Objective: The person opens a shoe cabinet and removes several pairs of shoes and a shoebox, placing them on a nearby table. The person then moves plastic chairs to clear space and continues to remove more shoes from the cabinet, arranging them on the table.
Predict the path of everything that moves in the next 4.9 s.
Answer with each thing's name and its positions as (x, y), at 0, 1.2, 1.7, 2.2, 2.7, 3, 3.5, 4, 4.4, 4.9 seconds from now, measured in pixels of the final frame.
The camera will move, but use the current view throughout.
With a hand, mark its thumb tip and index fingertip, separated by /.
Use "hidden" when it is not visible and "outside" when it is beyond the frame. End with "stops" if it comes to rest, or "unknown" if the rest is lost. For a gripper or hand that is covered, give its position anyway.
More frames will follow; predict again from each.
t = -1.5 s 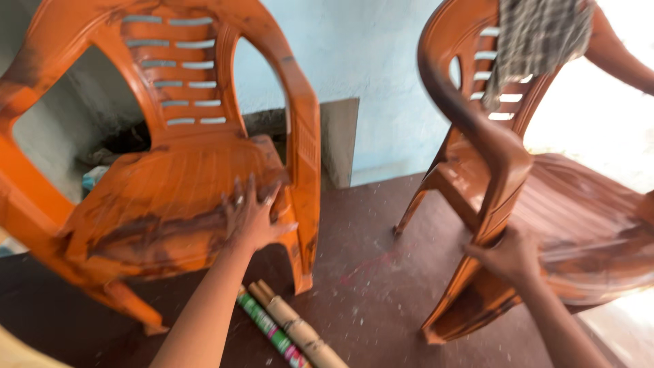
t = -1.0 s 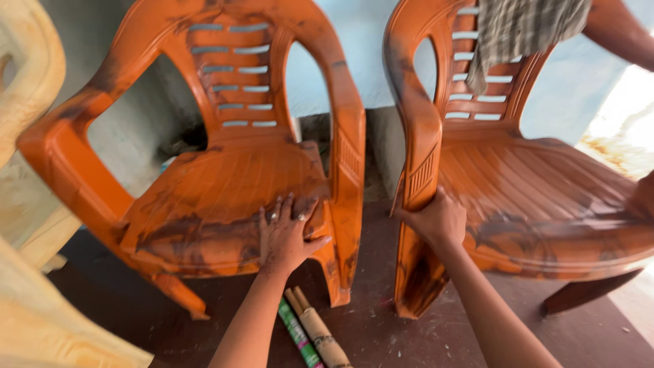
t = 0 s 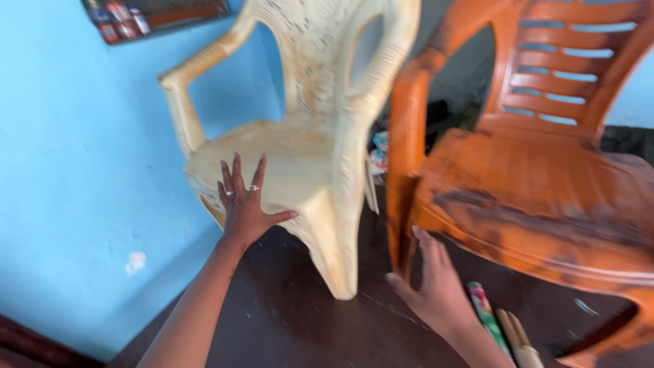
brown flip-flop: hidden outside outside outside (256, 305) (261, 293) (258, 263) (253, 262) (240, 256) (240, 256)
brown flip-flop with pink tag: hidden outside outside outside (276, 307) (271, 292) (257, 268) stops
green and brown paper rolls: (503, 329) (503, 329) (503, 329) (503, 329) (503, 329) (503, 329) (503, 329) (503, 329) (503, 329) (489, 317)
left hand: (297, 217)/(266, 159) (316, 223)/(300, 194) outside outside (251, 318)/(248, 284) (252, 330)/(245, 284) (243, 294)/(239, 254) (237, 302)/(245, 266) (294, 355)/(317, 322) (420, 350)/(436, 319)
right hand: (394, 276)/(423, 227) (382, 282)/(396, 274) outside outside (288, 328)/(313, 318) (253, 333)/(300, 311) (239, 303)/(276, 285) (279, 317)/(306, 300) outside outside

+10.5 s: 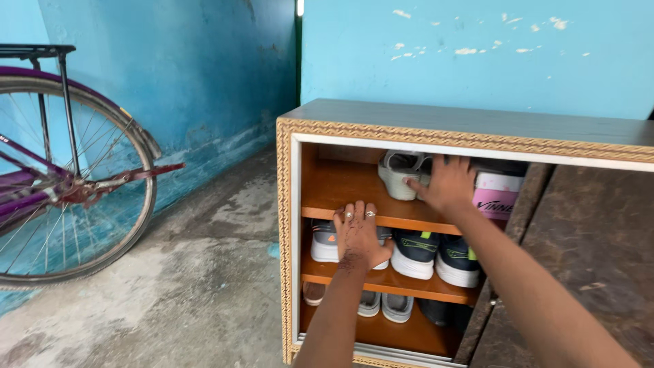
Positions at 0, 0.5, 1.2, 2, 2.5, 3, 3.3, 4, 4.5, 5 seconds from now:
grey strappy sandal: (400, 175) (400, 175) (407, 199) (410, 205) (405, 203) (406, 172) (473, 101) hidden hidden hidden
grey strappy sandal: (429, 169) (432, 187) (455, 189) (451, 201) (445, 188) (455, 190) (530, 201) hidden hidden hidden
left hand: (389, 244)/(371, 209) (406, 251)/(375, 210) (430, 256)/(390, 215) (441, 237)/(412, 206) (424, 239)/(402, 216) (423, 227)/(394, 206) (498, 211)/(442, 176) unknown
right hand: (405, 185)/(437, 148) (401, 181)/(431, 172) (439, 225)/(444, 203) (451, 237)/(499, 200) (430, 228)/(473, 185) (442, 213)/(447, 179) (556, 238)/(551, 193) unknown

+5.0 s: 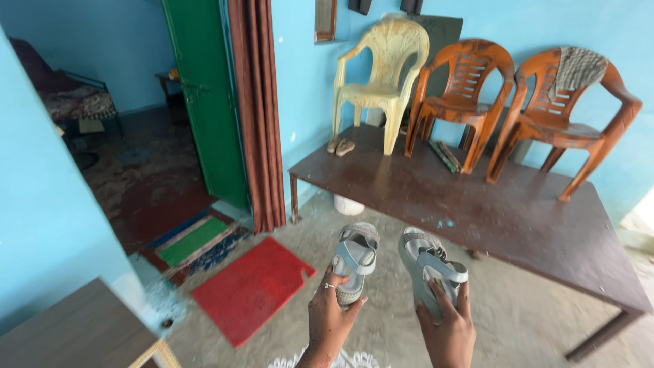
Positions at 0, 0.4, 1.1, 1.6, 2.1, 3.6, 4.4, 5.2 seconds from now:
grey strappy sandal: (354, 262) (368, 200) (365, 149) (357, 157) (354, 181) (365, 141) (365, 141) hidden
grey strappy sandal: (431, 270) (411, 206) (390, 145) (375, 154) (366, 173) (374, 143) (374, 143) hidden
left hand: (363, 298)/(343, 278) (375, 220)/(362, 205) (369, 156)/(360, 146) (360, 163)/(354, 157) (354, 193)/(349, 186) (338, 166)/(334, 161) (318, 173)/(308, 166) outside
right hand: (419, 306)/(433, 281) (403, 229)/(413, 211) (385, 156)/(392, 146) (371, 164)/(377, 158) (358, 189)/(365, 181) (368, 169)/(368, 164) (339, 160)/(335, 152) (219, 297)/(206, 289)

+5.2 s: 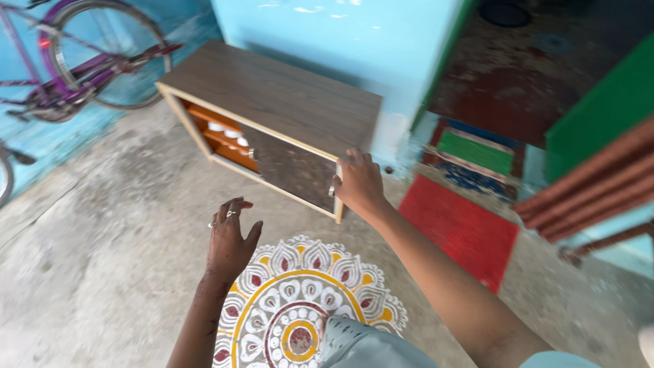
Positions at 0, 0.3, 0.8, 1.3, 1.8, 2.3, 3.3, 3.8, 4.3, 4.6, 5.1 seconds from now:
pink and white shoebox: hidden hidden hidden hidden hidden (230, 132) (230, 132) (241, 135) (243, 128) (256, 131) (257, 131)
left hand: (259, 227)/(250, 205) (183, 184)/(174, 165) (135, 116)/(131, 104) (165, 96)/(171, 87) (214, 112)/(216, 93) (211, 121)/(207, 112) (227, 124)/(227, 114) (244, 131)/(252, 121) (251, 127)/(262, 125) (273, 110)/(281, 109) (283, 104)/(288, 103)
right hand: (338, 178)/(341, 163) (276, 140)/(280, 127) (224, 95)/(230, 87) (216, 118)/(224, 112) (231, 122)/(236, 100) (230, 136)/(227, 127) (238, 136)/(247, 127) (248, 136)/(259, 129) (253, 136)/(262, 132) (248, 134)/(262, 135) (235, 135)/(247, 129)

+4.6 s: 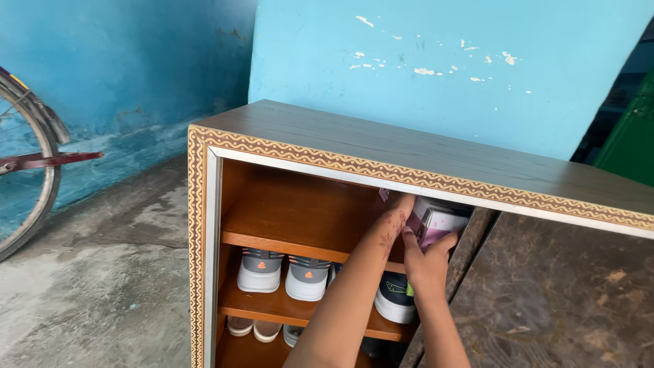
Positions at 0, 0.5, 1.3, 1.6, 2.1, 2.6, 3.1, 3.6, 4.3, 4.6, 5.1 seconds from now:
pink and white shoebox: (431, 221) (436, 220) (356, 214) (354, 211) (357, 228) (374, 225) (553, 54) hidden hidden hidden hidden
left hand: (419, 183)/(410, 190) (407, 182)/(407, 183) (306, 176)/(302, 169) (315, 174)/(315, 173) (298, 207)/(309, 207) (296, 244)/(294, 228) (429, 31)/(360, 92) unknown
right hand: (408, 234)/(462, 225) (400, 232)/(446, 207) (405, 214)/(421, 222) (406, 200)/(414, 205) (408, 228)/(406, 208) (428, 233)/(427, 215) outside/(585, 157) unknown

